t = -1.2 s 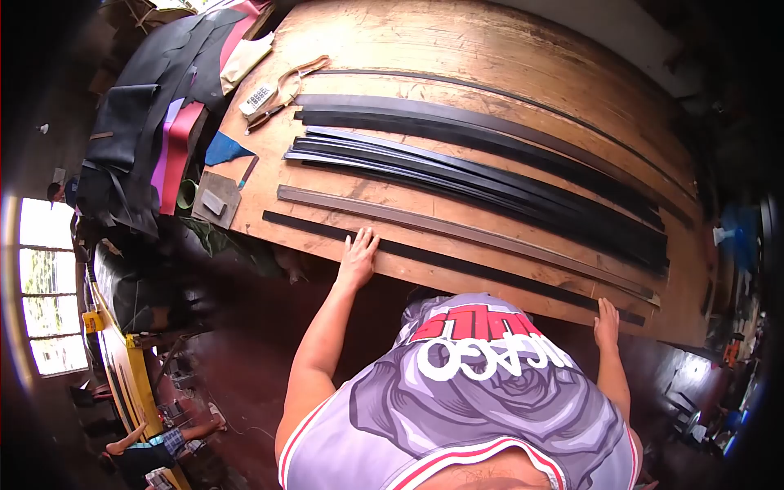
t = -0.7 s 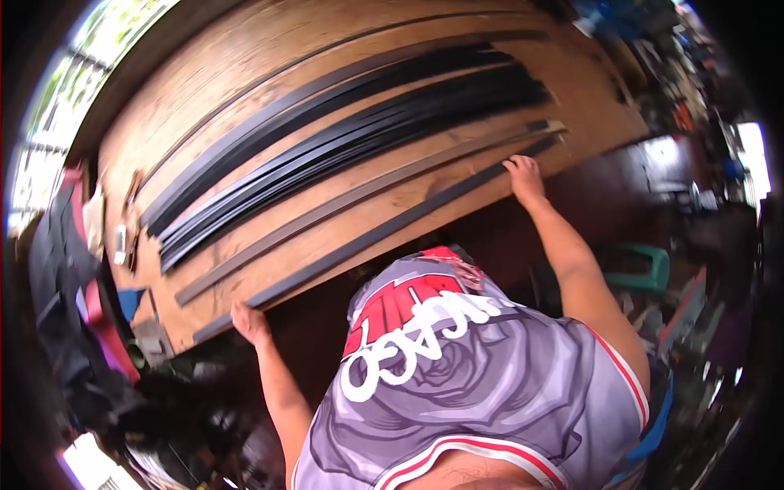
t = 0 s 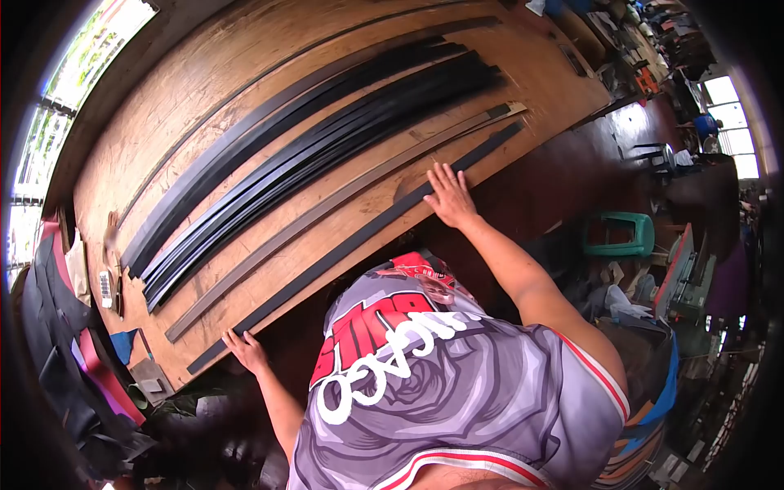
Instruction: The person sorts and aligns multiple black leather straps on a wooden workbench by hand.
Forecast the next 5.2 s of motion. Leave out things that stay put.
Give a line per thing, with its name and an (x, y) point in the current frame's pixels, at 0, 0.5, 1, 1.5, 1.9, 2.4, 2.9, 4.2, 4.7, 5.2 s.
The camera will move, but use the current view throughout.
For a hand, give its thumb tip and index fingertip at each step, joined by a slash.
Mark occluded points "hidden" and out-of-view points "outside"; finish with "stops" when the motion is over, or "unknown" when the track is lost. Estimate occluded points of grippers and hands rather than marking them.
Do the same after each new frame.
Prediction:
long black leather strap: (349, 245) (367, 231) (391, 213) (383, 217) (370, 230) (355, 243) (341, 253) (299, 278) (294, 281) (275, 295)
left hand: (244, 332)/(228, 328) (290, 296)/(272, 282) (366, 242)/(358, 225) (365, 242)/(358, 226) (351, 254)/(346, 239) (338, 264)/(335, 250) (337, 266)/(334, 252) (272, 311)/(261, 300) (278, 305)/(271, 295) (211, 351)/(196, 359)
right hand: (426, 196)/(431, 170) (487, 160)/(486, 140) (475, 162)/(467, 151) (449, 182)/(438, 166) (428, 196)/(418, 184) (424, 200)/(415, 188) (361, 248)/(348, 241) (346, 254)/(335, 240) (320, 270)/(309, 259) (335, 258)/(325, 246)

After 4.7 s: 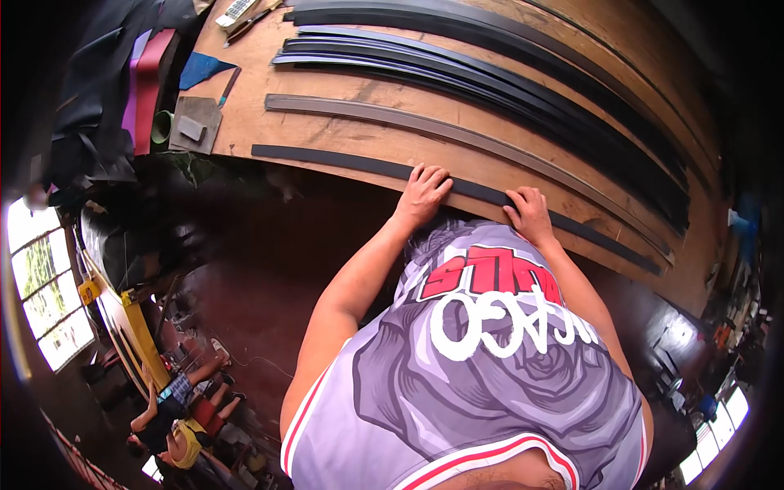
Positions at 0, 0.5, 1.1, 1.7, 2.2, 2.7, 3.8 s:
long black leather strap: (480, 192) (451, 183) (435, 179) (457, 183) (485, 192) (506, 200) (516, 209)
left hand: (442, 192)/(448, 180) (305, 156)/(277, 148) (279, 140)/(248, 140) (355, 149)/(320, 140) (448, 189)/(422, 164) (466, 244)/(445, 236) (502, 330)/(497, 335)
right hand: (507, 209)/(510, 193) (522, 214)/(526, 198) (535, 219)/(540, 205) (562, 230)/(569, 215) (565, 230)/(568, 216) (585, 245)/(588, 229) (587, 248)/(587, 231)

